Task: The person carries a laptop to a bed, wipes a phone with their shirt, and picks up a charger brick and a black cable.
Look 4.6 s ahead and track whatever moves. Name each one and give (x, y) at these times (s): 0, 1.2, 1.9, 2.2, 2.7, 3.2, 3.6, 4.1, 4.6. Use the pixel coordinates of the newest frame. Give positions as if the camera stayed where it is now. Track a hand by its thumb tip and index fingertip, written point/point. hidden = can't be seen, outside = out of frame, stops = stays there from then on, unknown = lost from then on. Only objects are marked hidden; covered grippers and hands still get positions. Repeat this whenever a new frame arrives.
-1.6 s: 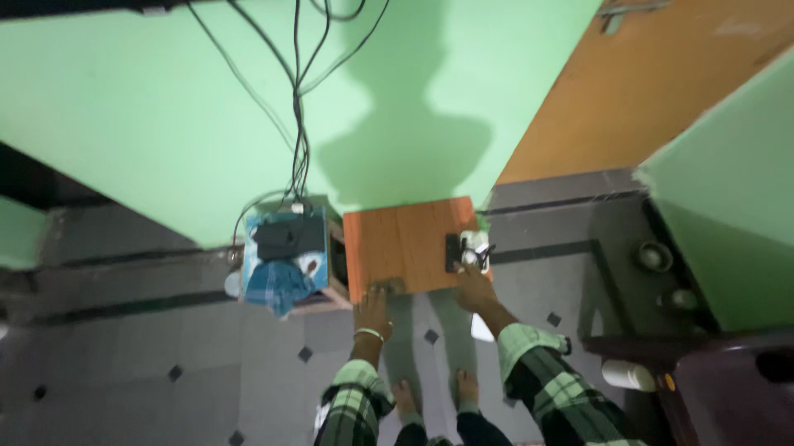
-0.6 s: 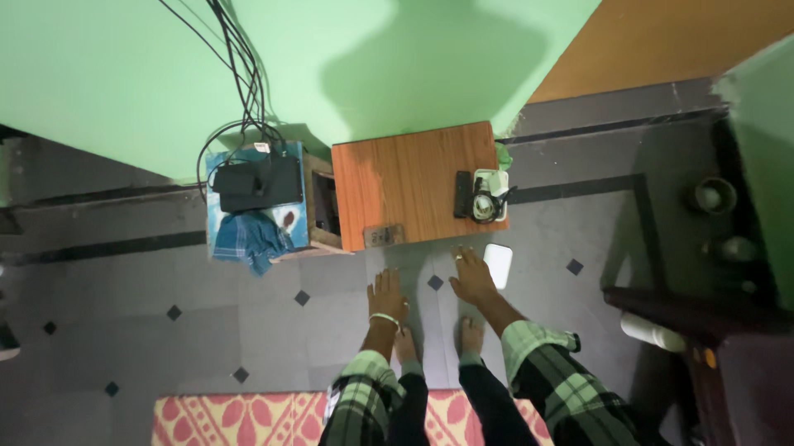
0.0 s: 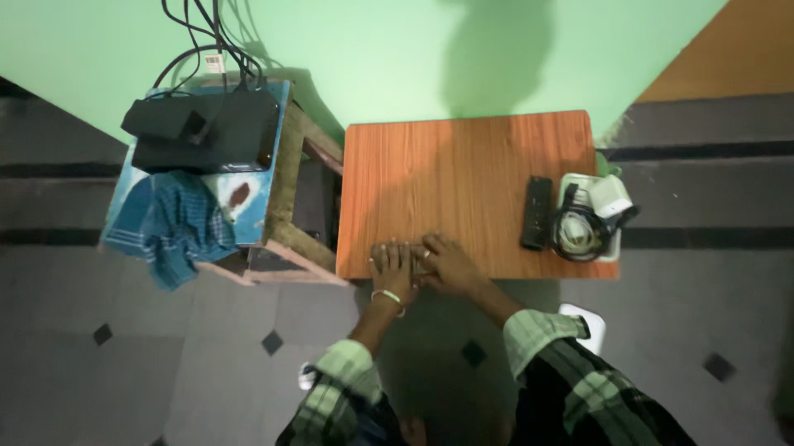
black smartphone: (267, 259) (266, 281) (326, 311) (425, 283) (470, 263) (465, 267) (461, 260) (444, 242) (445, 240)
clear phone case: (411, 259) (401, 274) (410, 279) (450, 254) (459, 235) (463, 257) (464, 252) (444, 241) (445, 240)
left hand: (417, 288)/(404, 246) (313, 269)/(313, 243) (308, 335)/(307, 320) (393, 298)/(411, 283) (461, 291)/(465, 285) (479, 283)/(449, 233) (455, 254)/(455, 245) (435, 238)/(436, 229) (435, 238)/(438, 228)
right hand: (422, 282)/(415, 250) (431, 290)/(418, 257) (430, 267)/(427, 262) (450, 242)/(446, 234) (480, 224)/(449, 221) (465, 222)/(455, 218) (472, 218)/(467, 217) (455, 241)/(459, 226) (448, 243)/(462, 230)

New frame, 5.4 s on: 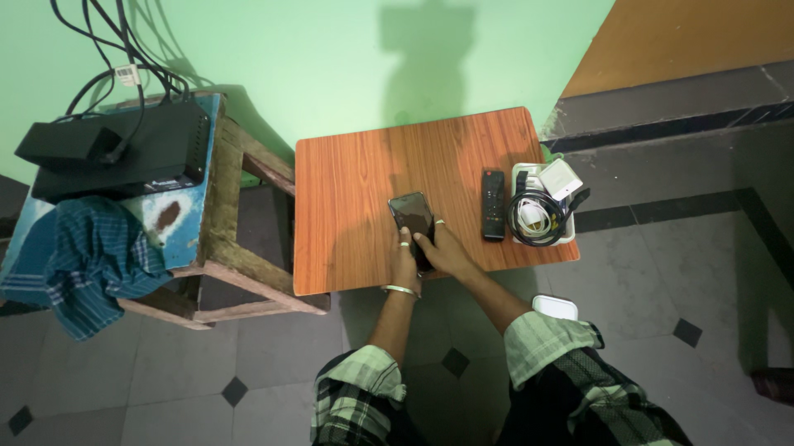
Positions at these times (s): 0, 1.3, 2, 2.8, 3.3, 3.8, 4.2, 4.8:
black smartphone: (414, 227) (416, 226) (413, 230) (404, 228) (397, 227) (396, 228) (401, 227) (417, 238)
clear phone case: (414, 227) (416, 226) (413, 230) (404, 228) (427, 203) (399, 226) (403, 227) (417, 238)
left hand: (402, 228)/(409, 220) (404, 226)/(408, 218) (409, 231)/(405, 218) (374, 223)/(407, 210) (404, 232)/(402, 215) (386, 225)/(404, 218) (397, 229)/(387, 212) (409, 238)/(395, 225)
right hand: (417, 235)/(427, 220) (419, 235)/(429, 216) (420, 239)/(431, 212) (407, 257)/(416, 218) (433, 216)/(431, 204) (404, 250)/(404, 220) (410, 251)/(407, 226) (430, 234)/(438, 236)

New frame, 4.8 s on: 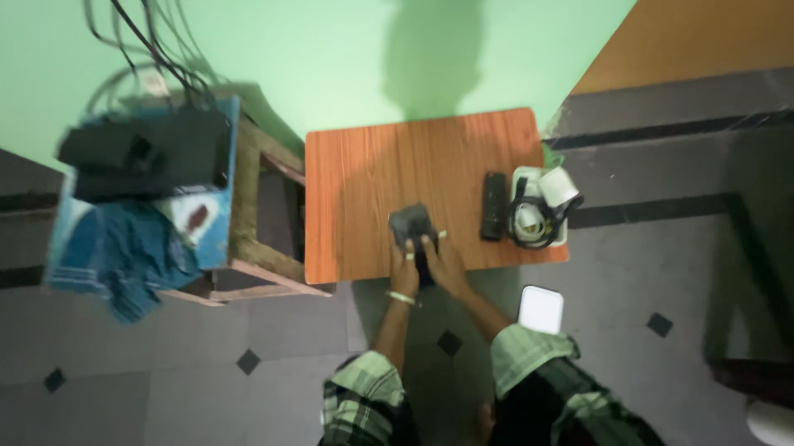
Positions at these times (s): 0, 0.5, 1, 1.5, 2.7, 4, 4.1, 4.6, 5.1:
black smartphone: (414, 239) (441, 252) (590, 301) outside hidden hidden hidden hidden hidden
clear phone case: (414, 239) (441, 252) (590, 301) outside hidden hidden hidden hidden hidden
left hand: (407, 240)/(396, 228) (437, 247)/(421, 246) (575, 281)/(546, 286) outside unknown
right hand: (425, 237)/(432, 238) (466, 240)/(469, 237) (619, 322)/(643, 300) outside unknown

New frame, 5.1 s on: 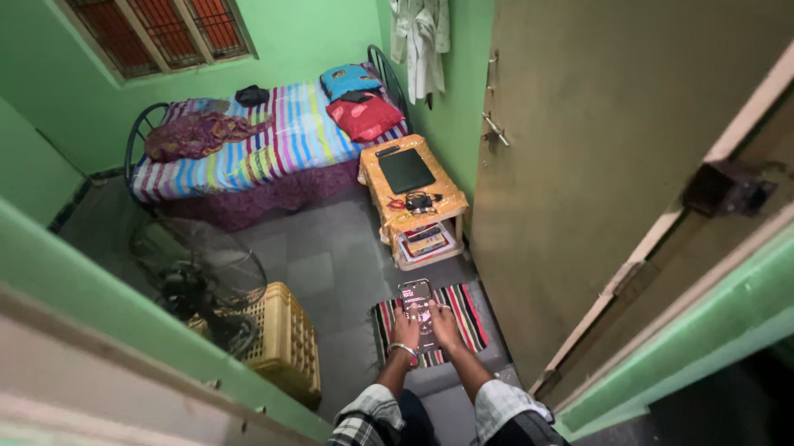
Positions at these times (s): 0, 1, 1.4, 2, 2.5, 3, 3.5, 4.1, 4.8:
black smartphone: (419, 311) (366, 177) (373, 163) (390, 165) (399, 165) (424, 173) (439, 176) (443, 170) (430, 169)
clear phone case: (419, 311) (366, 177) (373, 163) (390, 165) (399, 165) (424, 173) (439, 176) (443, 170) (430, 169)
left hand: (413, 302)/(405, 307) (364, 175)/(365, 180) (369, 162)/(372, 165) (395, 172)/(395, 178) (402, 180)/(406, 181) (411, 190)/(414, 191) (418, 202)/(420, 204) (443, 183)/(448, 186) (421, 183)/(422, 184)
right hand: (431, 299)/(427, 308) (367, 169)/(370, 172) (376, 159)/(381, 160) (389, 183)/(405, 177) (397, 184)/(415, 177) (419, 192)/(438, 188) (437, 194)/(456, 187) (444, 187)/(454, 189) (424, 189)/(433, 196)

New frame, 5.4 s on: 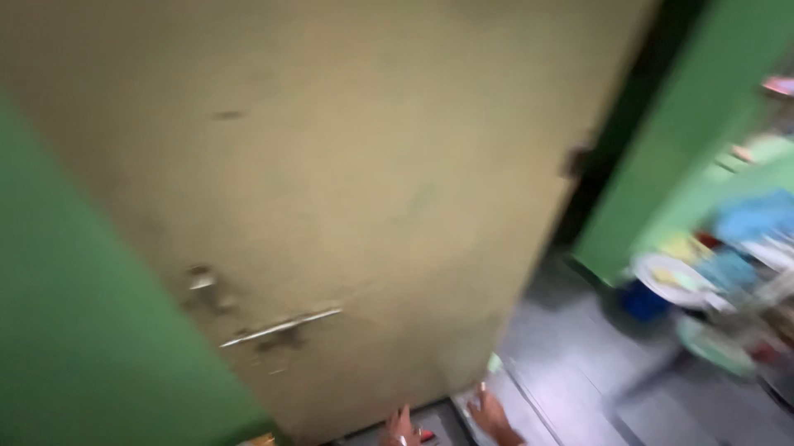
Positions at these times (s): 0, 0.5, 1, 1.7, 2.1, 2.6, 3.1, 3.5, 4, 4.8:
left hand: (427, 421)/(404, 380) (582, 354)/(577, 321) (690, 347)/(696, 313) outside outside outside outside outside outside unknown
right hand: (462, 397)/(471, 367) (654, 354)/(675, 336) outside outside outside outside outside outside outside unknown

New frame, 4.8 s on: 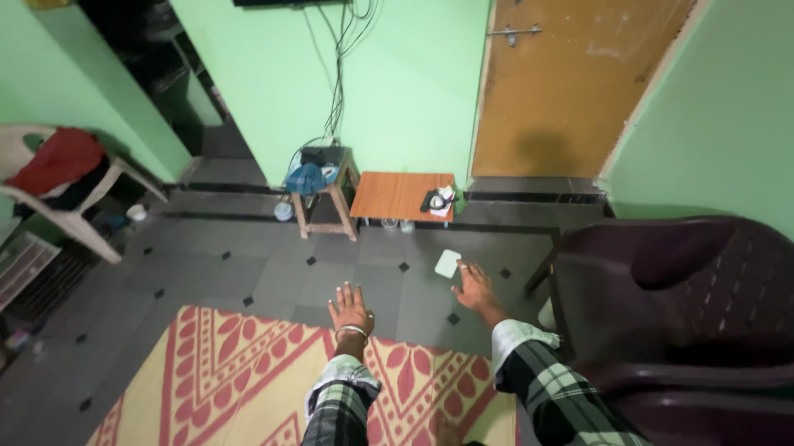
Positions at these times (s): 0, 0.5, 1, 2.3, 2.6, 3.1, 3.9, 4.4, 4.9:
left hand: (368, 314)/(356, 287) (381, 258)/(371, 235) (372, 215)/(364, 198) (372, 153)/(368, 135) (378, 153)/(375, 136) (381, 155)/(379, 138) (380, 148)/(377, 132) (380, 156)/(378, 138) (382, 174)/(381, 155)
right hand: (453, 289)/(460, 260) (445, 241)/(450, 217) (430, 197)/(434, 179) (432, 144)/(440, 130) (433, 148)/(443, 135) (431, 152)/(441, 136) (431, 156)/(443, 144) (434, 160)/(442, 150) (434, 176)/(445, 162)

